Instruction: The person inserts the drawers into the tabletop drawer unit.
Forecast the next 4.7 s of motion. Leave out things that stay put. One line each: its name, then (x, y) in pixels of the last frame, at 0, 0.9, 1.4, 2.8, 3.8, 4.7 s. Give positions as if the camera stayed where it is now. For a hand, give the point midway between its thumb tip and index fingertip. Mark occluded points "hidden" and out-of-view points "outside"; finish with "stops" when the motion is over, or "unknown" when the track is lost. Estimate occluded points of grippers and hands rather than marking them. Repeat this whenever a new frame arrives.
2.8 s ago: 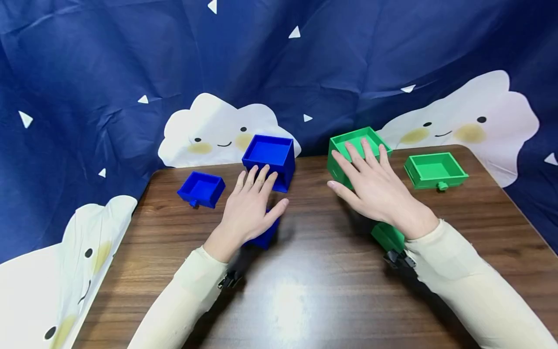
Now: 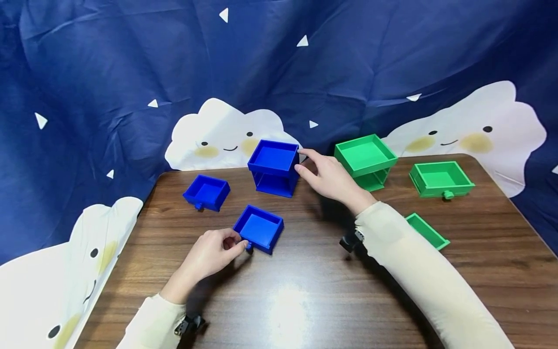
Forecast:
blue drawer with knob: (259, 229) (259, 228) (259, 228) (256, 219) (262, 207) (266, 200)
left hand: (250, 244) (256, 251) (256, 253) (257, 236) (264, 223) (270, 217)

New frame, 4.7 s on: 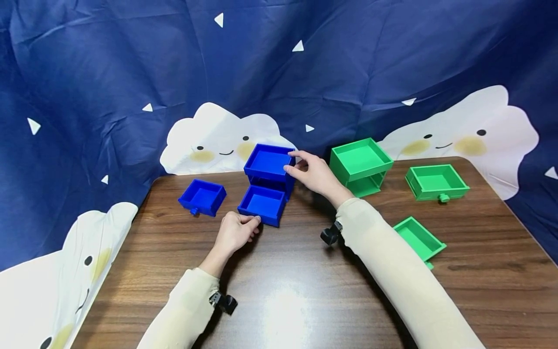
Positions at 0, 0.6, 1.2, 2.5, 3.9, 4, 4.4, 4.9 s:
blue drawer with knob: (262, 206) (264, 203) (265, 201) (267, 198) (268, 195) stops
left hand: (267, 221) (269, 218) (270, 217) (272, 211) (276, 203) (276, 202) (277, 200) (278, 198)

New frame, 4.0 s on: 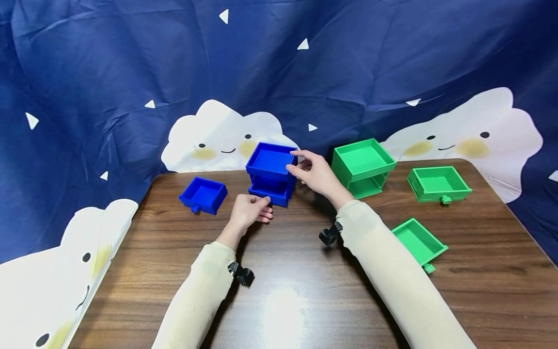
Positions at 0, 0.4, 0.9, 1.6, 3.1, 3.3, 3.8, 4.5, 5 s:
left hand: (277, 202) (279, 199) (279, 197) (280, 196) (275, 203) (273, 204) (269, 208) (263, 212) (253, 212)

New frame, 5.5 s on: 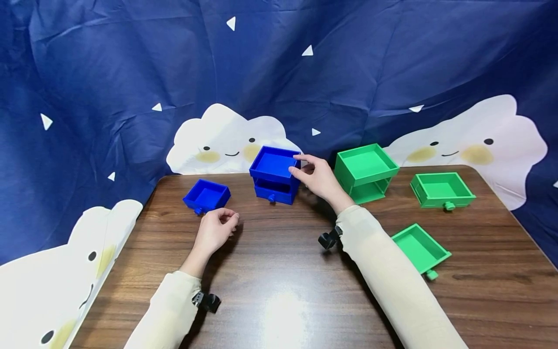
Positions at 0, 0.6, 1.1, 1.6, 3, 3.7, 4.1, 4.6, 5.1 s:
left hand: (244, 216) (229, 219) (213, 215) (206, 212) (209, 210) (210, 206) (209, 208) (207, 211) (214, 213)

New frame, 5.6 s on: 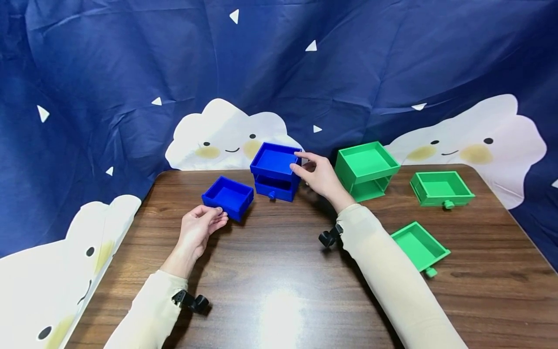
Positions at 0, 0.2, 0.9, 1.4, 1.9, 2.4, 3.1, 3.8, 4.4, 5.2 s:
blue drawer with knob: (228, 198) (231, 198) (247, 197) (255, 196) (259, 195) (261, 194) (264, 193) stops
left hand: (226, 211) (229, 211) (244, 210) (253, 209) (258, 208) (261, 208) (265, 207) (267, 207) (269, 204) (269, 201)

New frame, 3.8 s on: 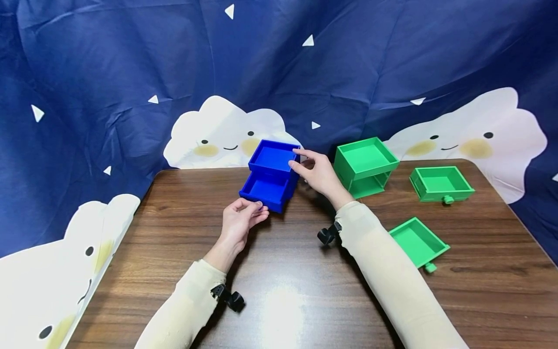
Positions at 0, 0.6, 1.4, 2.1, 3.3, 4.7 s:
blue drawer with knob: (264, 191) (265, 189) (265, 187) (268, 183) (270, 180) (271, 177)
left hand: (266, 205) (268, 202) (268, 199) (272, 192) (275, 185) (275, 184)

